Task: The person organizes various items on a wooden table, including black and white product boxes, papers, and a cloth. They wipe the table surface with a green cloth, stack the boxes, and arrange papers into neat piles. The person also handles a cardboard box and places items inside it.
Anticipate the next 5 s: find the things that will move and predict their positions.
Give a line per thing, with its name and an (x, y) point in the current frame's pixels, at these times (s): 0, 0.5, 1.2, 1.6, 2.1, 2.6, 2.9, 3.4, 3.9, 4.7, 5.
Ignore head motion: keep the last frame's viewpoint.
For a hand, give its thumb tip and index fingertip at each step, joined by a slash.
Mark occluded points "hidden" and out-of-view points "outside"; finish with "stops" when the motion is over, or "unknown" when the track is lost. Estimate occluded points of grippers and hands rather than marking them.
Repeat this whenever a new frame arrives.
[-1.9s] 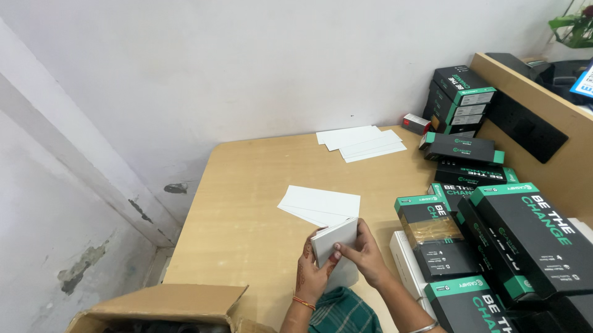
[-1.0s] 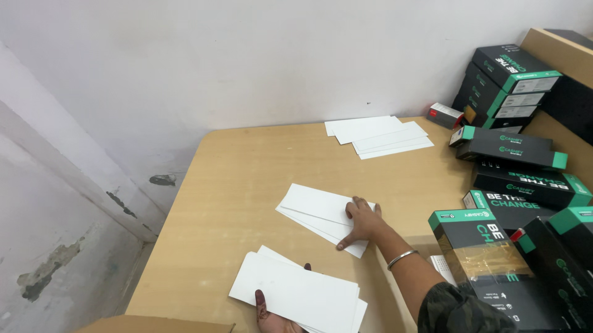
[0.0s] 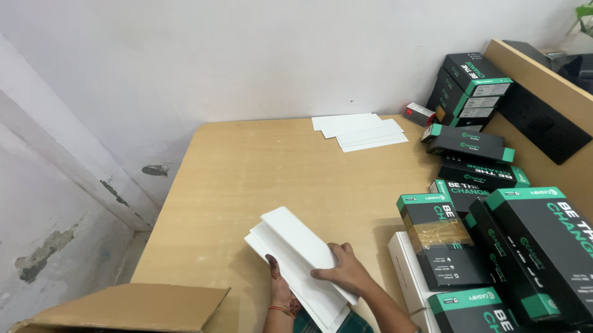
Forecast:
thick stack of white cards: (293, 277) (296, 277) (324, 236) (292, 250) (450, 275) outside outside outside outside stops
thin bunch of white cards: (306, 250) (301, 268) (329, 237) (295, 248) (466, 279) outside outside outside outside stops
black and green Cashify box: (465, 140) (465, 140) (465, 140) (465, 140) (465, 140) (465, 140) (465, 140) (465, 140) (465, 140) (454, 131) (442, 127)
black and green Cashify box: (471, 150) (471, 150) (471, 150) (471, 150) (471, 150) (471, 150) (471, 150) (471, 150) (471, 150) (462, 140) (466, 141)
left hand: (269, 256)/(291, 247) (294, 268)/(308, 261) (349, 265)/(324, 225) (295, 254)/(299, 229) (432, 253)/(466, 231) outside outside outside outside/(571, 169) (564, 177)/(539, 140) (564, 175)/(538, 140)
right hand: (314, 278)/(332, 245) (313, 324)/(326, 257) (320, 298)/(329, 233) (330, 313)/(331, 244) outside/(575, 304) outside outside outside (555, 198)/(557, 185) (475, 162)/(471, 131) (476, 165)/(462, 146)

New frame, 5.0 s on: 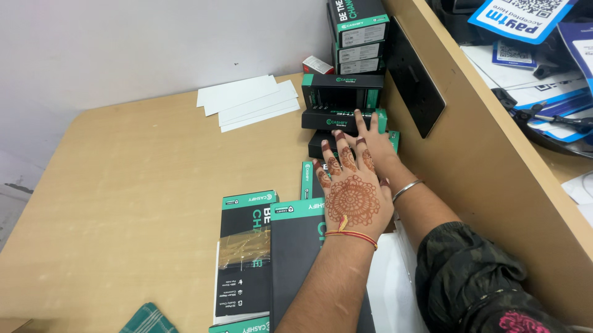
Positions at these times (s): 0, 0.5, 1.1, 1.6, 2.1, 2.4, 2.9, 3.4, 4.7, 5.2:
black and green Cashify box: (343, 120) (340, 123) (348, 85) (201, 128) (223, 232) (255, 261) (253, 254) stops
black and green Cashify box: (334, 144) (334, 144) (341, 104) (262, 291) (231, 329) (273, 293) outside outside hidden outside
black and green Cashify box: (313, 180) (313, 180) (313, 180) (313, 180) (313, 180) (313, 180) (313, 180) (313, 180) (313, 180) (352, 170)
left hand: (384, 182)/(355, 136) (385, 181)/(354, 136) (386, 151)/(321, 127) (237, 198)/(245, 158) (209, 263)/(181, 237) (226, 253)/(237, 239) (233, 259)/(236, 229) (220, 277)/(234, 255) (392, 205)/(365, 170) (404, 193)/(352, 163)
right hand: (352, 150)/(335, 128) (355, 144)/(345, 121) (369, 138)/(373, 99) (334, 237)/(339, 165) (296, 271)/(322, 239) (312, 264)/(348, 238) outside outside (424, 237)/(427, 220) (390, 212)/(370, 155)

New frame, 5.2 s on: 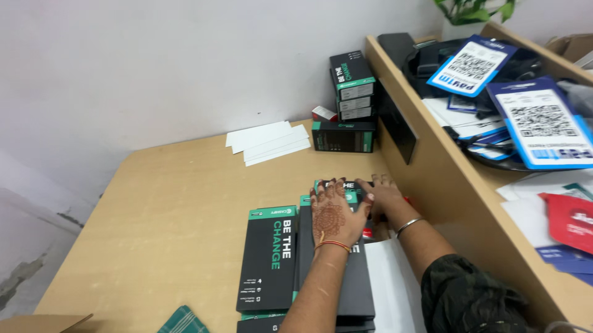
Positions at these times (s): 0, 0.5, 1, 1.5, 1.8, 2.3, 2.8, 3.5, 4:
green checked cloth: (183, 322) (183, 322) (183, 322) (183, 322) (183, 322) (183, 322) (183, 322) outside outside
black and green Cashify box: (343, 188) (351, 191) (360, 163) (356, 120) (267, 166) (282, 240) (276, 250) stops
left hand: (371, 196)/(337, 178) (364, 200)/(331, 181) (368, 193)/(331, 175) (354, 179)/(312, 153) (267, 187)/(224, 181) (253, 249)/(250, 238) (235, 280)/(233, 266) outside outside
right hand: (376, 223)/(359, 178) (379, 231)/(352, 186) (375, 192)/(379, 165) (362, 171)/(380, 129) (289, 245)/(296, 176) (307, 295)/(317, 237) (308, 299)/(317, 239) outside outside

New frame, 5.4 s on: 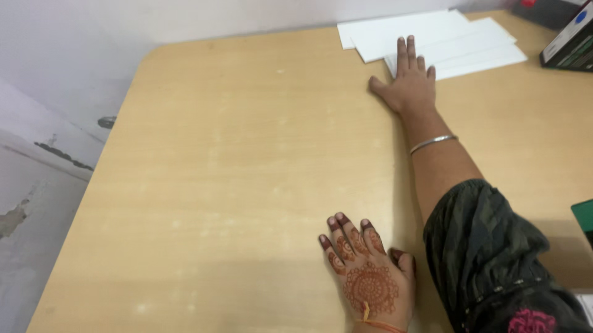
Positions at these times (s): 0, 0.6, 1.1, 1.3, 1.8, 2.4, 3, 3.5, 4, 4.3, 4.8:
bunch of long white cards: (456, 51) (464, 77) (465, 100) (468, 110) (416, 225) outside outside outside outside outside outside
left hand: (398, 257)/(358, 226) (392, 253)/(356, 226) (393, 251)/(353, 229) (391, 253)/(353, 229) (303, 262)/(288, 245) outside outside outside outside outside outside
right hand: (372, 81)/(408, 37) (376, 107)/(403, 77) (379, 107)/(415, 83) (384, 107)/(422, 86) (326, 234)/(353, 185) outside outside outside outside outside outside

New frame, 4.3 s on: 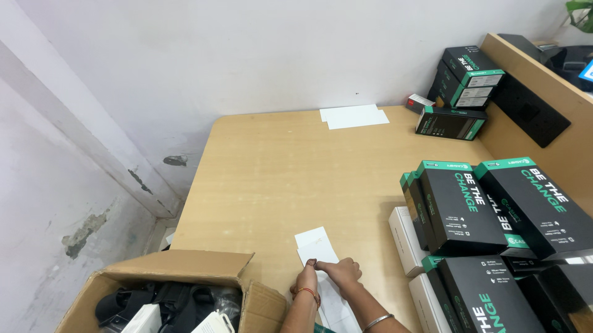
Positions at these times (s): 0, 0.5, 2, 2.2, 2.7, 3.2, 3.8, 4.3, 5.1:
bunch of long white cards: (326, 276) (353, 274) (346, 218) (349, 244) (361, 284) (359, 261) outside outside hidden
small white product package: (213, 324) (213, 324) (213, 324) (213, 324) (213, 324) (213, 324) (213, 324) (213, 324) outside
left hand: (312, 258)/(308, 276) (324, 265)/(307, 264) (332, 197)/(330, 189) (338, 225)/(334, 217) (348, 291)/(343, 284) (358, 281)/(350, 289) (550, 282)/(542, 271) outside outside
right hand: (314, 264)/(340, 269) (363, 253)/(371, 255) (352, 213)/(360, 195) (353, 239)/(356, 224) (372, 291)/(375, 282) (370, 328)/(406, 265) outside outside outside

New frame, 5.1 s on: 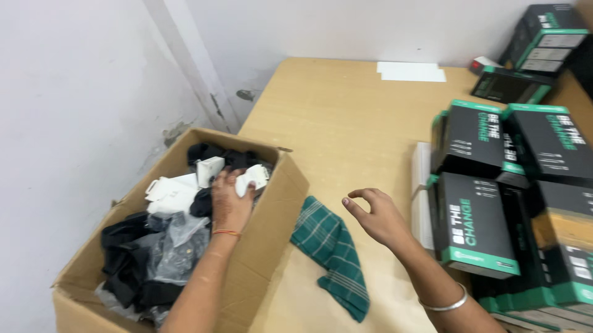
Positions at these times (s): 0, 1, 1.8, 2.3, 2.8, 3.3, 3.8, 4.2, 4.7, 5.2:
green checked cloth: (332, 252) (332, 252) (332, 252) (332, 252) (332, 252) (332, 252) (332, 252) (332, 252) (376, 180) (381, 148)
brown cardboard box: (181, 239) (197, 222) (201, 215) (192, 219) (253, 186) (282, 159) (273, 159) (278, 148) (301, 95) (311, 81)
left hand: (253, 186)/(242, 172) (120, 260)/(108, 254) (57, 253)/(83, 245) (123, 254)/(97, 263) (199, 214)/(201, 220) (232, 135)/(241, 131) (298, 186)/(282, 153) (307, 176)/(299, 152) (323, 117)/(314, 100) (327, 94)/(318, 82)
right hand: (347, 199)/(353, 194) (266, 172)/(262, 150) (340, 208)/(325, 200) (186, 247)/(213, 201) (267, 182)/(282, 157) (299, 169)/(314, 148) (302, 191)/(324, 176) (336, 191)/(349, 178) (367, 199)/(382, 184) (380, 154)/(397, 149)

